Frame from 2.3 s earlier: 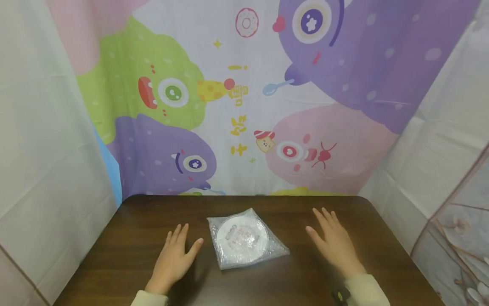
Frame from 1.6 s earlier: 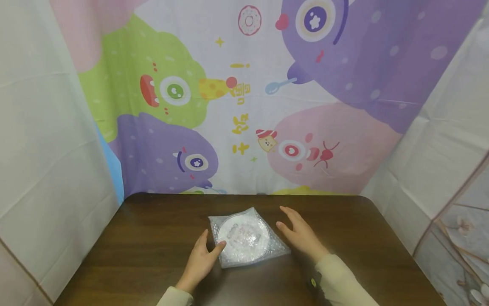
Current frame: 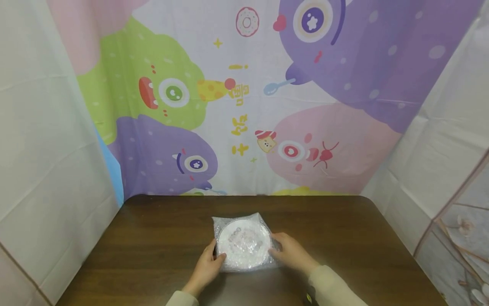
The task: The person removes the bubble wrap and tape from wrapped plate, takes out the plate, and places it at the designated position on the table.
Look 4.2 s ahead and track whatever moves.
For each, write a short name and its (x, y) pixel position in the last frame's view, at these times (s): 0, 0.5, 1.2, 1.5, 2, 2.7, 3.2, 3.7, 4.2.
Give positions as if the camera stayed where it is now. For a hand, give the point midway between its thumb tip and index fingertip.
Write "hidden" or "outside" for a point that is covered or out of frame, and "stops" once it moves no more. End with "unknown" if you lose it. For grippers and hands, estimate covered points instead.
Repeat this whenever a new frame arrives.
right hand: (266, 238) (265, 234) (255, 247) (256, 248) (256, 246) (256, 249) (252, 260) stops

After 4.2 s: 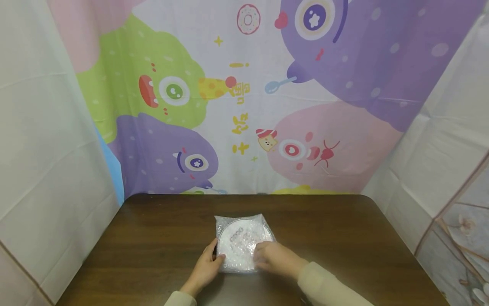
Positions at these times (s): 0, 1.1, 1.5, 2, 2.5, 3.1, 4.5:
right hand: (252, 260) (256, 257) (256, 255) (255, 253) (253, 250) (252, 248) (251, 238)

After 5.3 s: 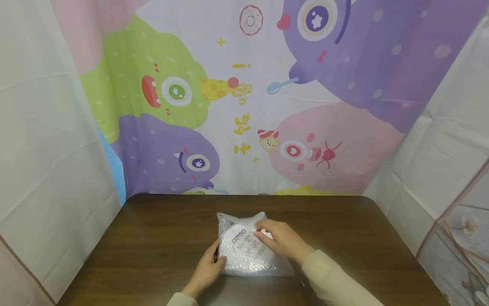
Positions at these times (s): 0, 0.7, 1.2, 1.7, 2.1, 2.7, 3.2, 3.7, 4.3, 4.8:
right hand: (253, 228) (251, 219) (249, 215) (248, 215) (248, 218) (249, 218) (254, 226) (261, 239) stops

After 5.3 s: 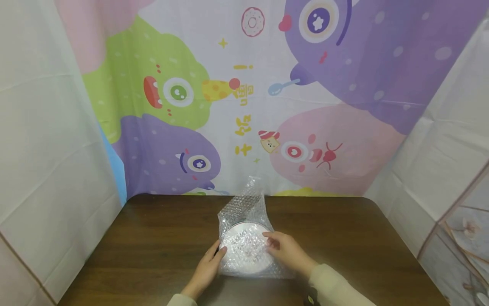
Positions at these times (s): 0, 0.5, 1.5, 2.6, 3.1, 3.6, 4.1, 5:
clear bubble wrap sheet: (248, 238) (248, 238) (248, 237) (251, 245) (252, 248) stops
right hand: (262, 237) (263, 241) (269, 255) (263, 285) (259, 297) (254, 305) (256, 305) (261, 234)

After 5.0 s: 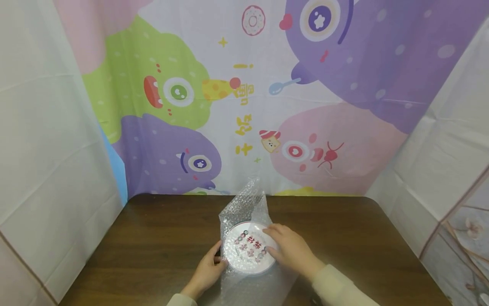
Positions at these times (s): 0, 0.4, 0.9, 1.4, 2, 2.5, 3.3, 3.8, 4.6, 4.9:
right hand: (262, 234) (264, 236) (268, 232) (276, 226) (292, 223) (302, 225) (306, 233) (308, 237) (308, 228) (301, 222)

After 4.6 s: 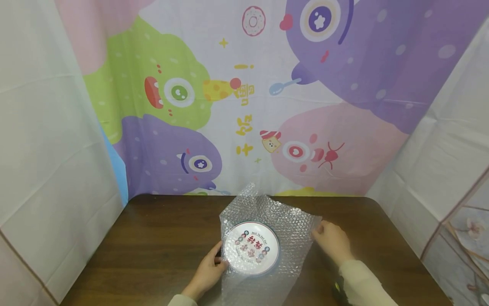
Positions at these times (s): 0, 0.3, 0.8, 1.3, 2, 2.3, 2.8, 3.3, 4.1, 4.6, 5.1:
left hand: (224, 247) (225, 247) (225, 247) (224, 248) (225, 247) (223, 247) (228, 243) (242, 258) (236, 253) (226, 244) (206, 238)
right hand: (309, 229) (302, 223) (285, 230) (281, 245) stops

